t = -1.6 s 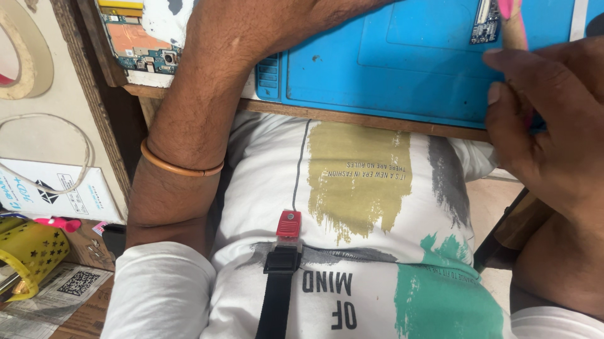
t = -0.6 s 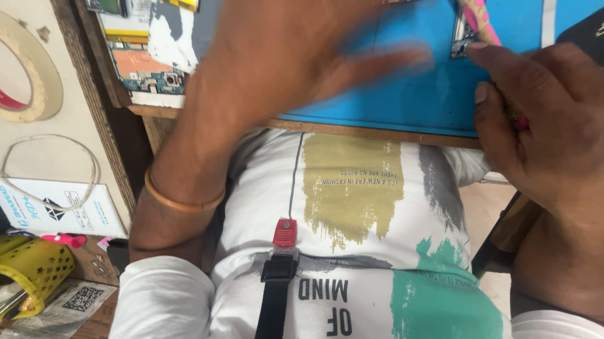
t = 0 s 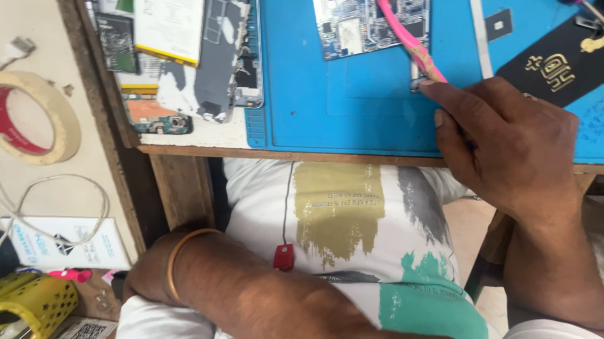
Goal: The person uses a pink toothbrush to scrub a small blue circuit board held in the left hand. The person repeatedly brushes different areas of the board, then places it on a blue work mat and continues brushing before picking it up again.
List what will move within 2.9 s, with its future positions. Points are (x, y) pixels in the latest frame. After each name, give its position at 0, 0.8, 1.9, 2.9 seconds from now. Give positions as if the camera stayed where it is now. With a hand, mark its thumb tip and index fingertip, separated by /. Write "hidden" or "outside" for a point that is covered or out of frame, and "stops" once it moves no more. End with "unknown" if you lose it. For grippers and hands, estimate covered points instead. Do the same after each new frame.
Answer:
pink toothbrush: (424, 61) (418, 56) (426, 70) (416, 72)
small blue circuit board: (373, 24) (373, 24) (369, 38) (370, 45)
left hand: (413, 301)/(415, 297) (388, 163)/(402, 142) (323, 73)/(315, 21) (331, 78)/(318, 21)
right hand: (444, 114)/(433, 89) (446, 103)/(442, 71) (446, 109)/(449, 75) (437, 113)/(442, 80)

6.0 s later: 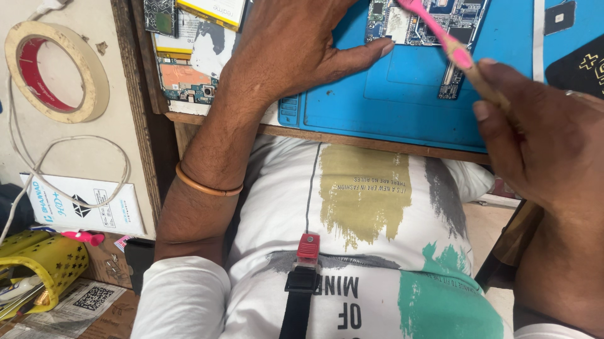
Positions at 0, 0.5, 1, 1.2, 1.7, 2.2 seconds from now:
pink toothbrush: (462, 57) (501, 35) (477, 47) (477, 46) (466, 52) (471, 49)
right hand: (489, 96)/(498, 63) (513, 86)/(531, 48) (491, 98)/(506, 58) (489, 101)/(505, 60) (479, 97)/(493, 60) (492, 93)/(500, 56)

